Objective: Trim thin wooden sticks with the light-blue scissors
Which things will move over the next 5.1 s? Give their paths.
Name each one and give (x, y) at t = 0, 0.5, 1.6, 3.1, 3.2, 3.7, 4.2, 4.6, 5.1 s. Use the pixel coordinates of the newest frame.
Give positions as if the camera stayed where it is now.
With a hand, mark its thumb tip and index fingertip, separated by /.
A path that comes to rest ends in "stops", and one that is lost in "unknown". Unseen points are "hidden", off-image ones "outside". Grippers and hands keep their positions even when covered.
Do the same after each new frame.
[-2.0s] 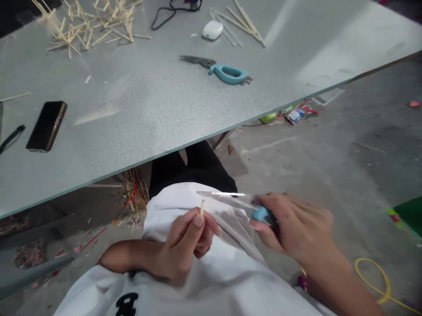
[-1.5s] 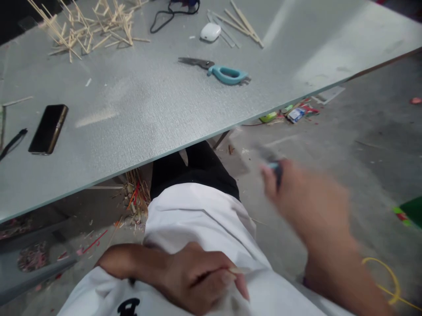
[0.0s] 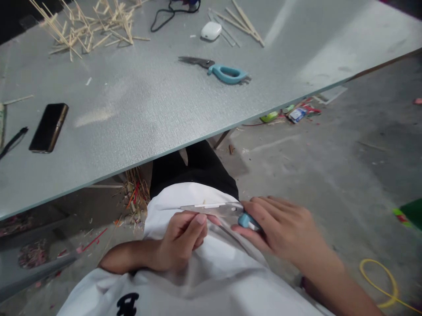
light-blue handled scissor blade: (237, 215) (240, 212) (261, 162) (260, 166) (277, 165) (232, 207) (248, 200) (259, 172) (240, 209)
thin wooden stick: (202, 210) (203, 203) (223, 243) (220, 242) (206, 219) (198, 197) (199, 200) (211, 234) (203, 198)
left hand: (198, 212)/(213, 226) (201, 206)/(210, 228) (217, 236)/(229, 246) (204, 226)/(203, 237) (201, 224)/(205, 234) (194, 200)/(201, 210) (202, 205)/(204, 209) (206, 223)/(215, 232) (203, 201)/(201, 208)
right hand: (230, 224)/(241, 216) (238, 224)/(244, 213) (254, 175)/(266, 174) (252, 177)/(262, 177) (264, 174)/(268, 174) (226, 213)/(235, 209) (244, 212)/(246, 205) (248, 185)/(264, 186) (237, 217)/(244, 211)

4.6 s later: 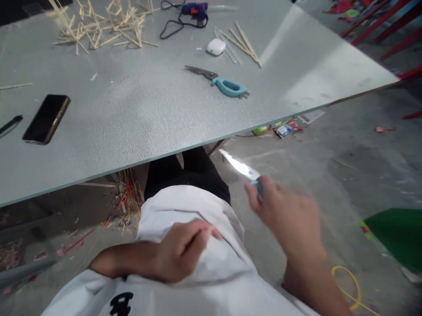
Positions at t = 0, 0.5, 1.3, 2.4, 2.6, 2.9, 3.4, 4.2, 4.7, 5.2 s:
light-blue handled scissor blade: (253, 178) (235, 211) (231, 215) (265, 183) (240, 205) (233, 213) (246, 197) (230, 209) (242, 200) (246, 172)
thin wooden stick: (208, 233) (202, 200) (204, 202) (207, 212) (207, 205) (205, 200) (205, 205) (202, 195) (201, 196) (201, 210)
left hand: (205, 222)/(212, 232) (203, 202)/(198, 208) (207, 208)/(197, 214) (206, 220)/(206, 224) (207, 209)/(207, 220) (206, 205)/(207, 216) (201, 211)/(202, 214) (199, 200)/(194, 208) (199, 202)/(197, 210) (199, 212)/(197, 217)
right hand: (243, 190)/(256, 192) (232, 218)/(239, 214) (224, 223)/(233, 220) (255, 184)/(257, 183) (235, 215)/(239, 209) (231, 221)/(238, 217) (243, 203)/(245, 198) (228, 220)/(233, 214) (240, 205)/(239, 197) (240, 182)/(248, 183)

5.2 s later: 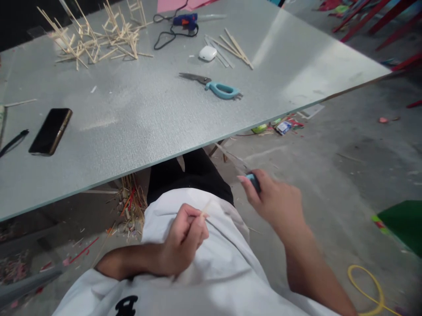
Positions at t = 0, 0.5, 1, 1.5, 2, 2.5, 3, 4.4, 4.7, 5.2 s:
light-blue handled scissor blade: (246, 173) (234, 192) (224, 207) (224, 205) (235, 203) (252, 185) (245, 180) (237, 176) (223, 205) (221, 207)
thin wooden stick: (202, 213) (202, 205) (197, 197) (196, 195) (200, 198) (201, 199) (198, 199) (204, 215) (196, 195) (196, 198)
left hand: (200, 215)/(199, 220) (199, 212)/(197, 221) (195, 203)/(196, 211) (195, 198)/(195, 207) (199, 204)/(200, 212) (200, 210)/(205, 220) (199, 208)/(201, 214) (200, 211)/(200, 224) (196, 203)/(196, 214) (196, 204)/(195, 221)
right hand: (240, 184)/(249, 184) (228, 197)/(237, 194) (219, 215)/(226, 209) (222, 218)/(228, 212) (232, 210)/(234, 204) (244, 190)/(245, 188) (239, 188)/(246, 186) (233, 184)/(242, 186) (220, 211)/(225, 208) (219, 214)/(224, 210)

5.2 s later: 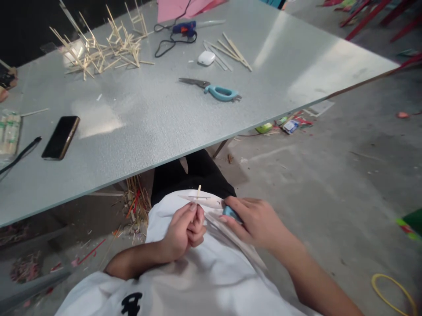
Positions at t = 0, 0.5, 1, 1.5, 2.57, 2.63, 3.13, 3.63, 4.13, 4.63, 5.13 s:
light-blue handled scissor blade: (223, 206) (222, 207) (225, 208) (224, 210) (231, 214) (229, 213) (238, 190) (232, 188) (225, 186) (296, 180) (281, 177)
thin wooden stick: (197, 197) (196, 201) (198, 203) (197, 203) (200, 212) (198, 212) (192, 213) (195, 212) (210, 212) (265, 212) (253, 207)
left hand: (197, 204)/(197, 220) (199, 215)/(192, 227) (198, 220)/(188, 228) (196, 219)/(186, 227) (199, 224)/(189, 234) (197, 228)/(187, 236) (187, 229)/(180, 237) (192, 223)/(185, 237) (215, 224)/(212, 242) (214, 226)/(220, 212) (163, 189)/(160, 182)
right hand: (221, 213)/(226, 209) (219, 215)/(224, 211) (222, 218)/(226, 214) (223, 222)/(228, 217) (228, 223)/(231, 219) (226, 216)/(230, 213) (236, 197)/(238, 200) unknown

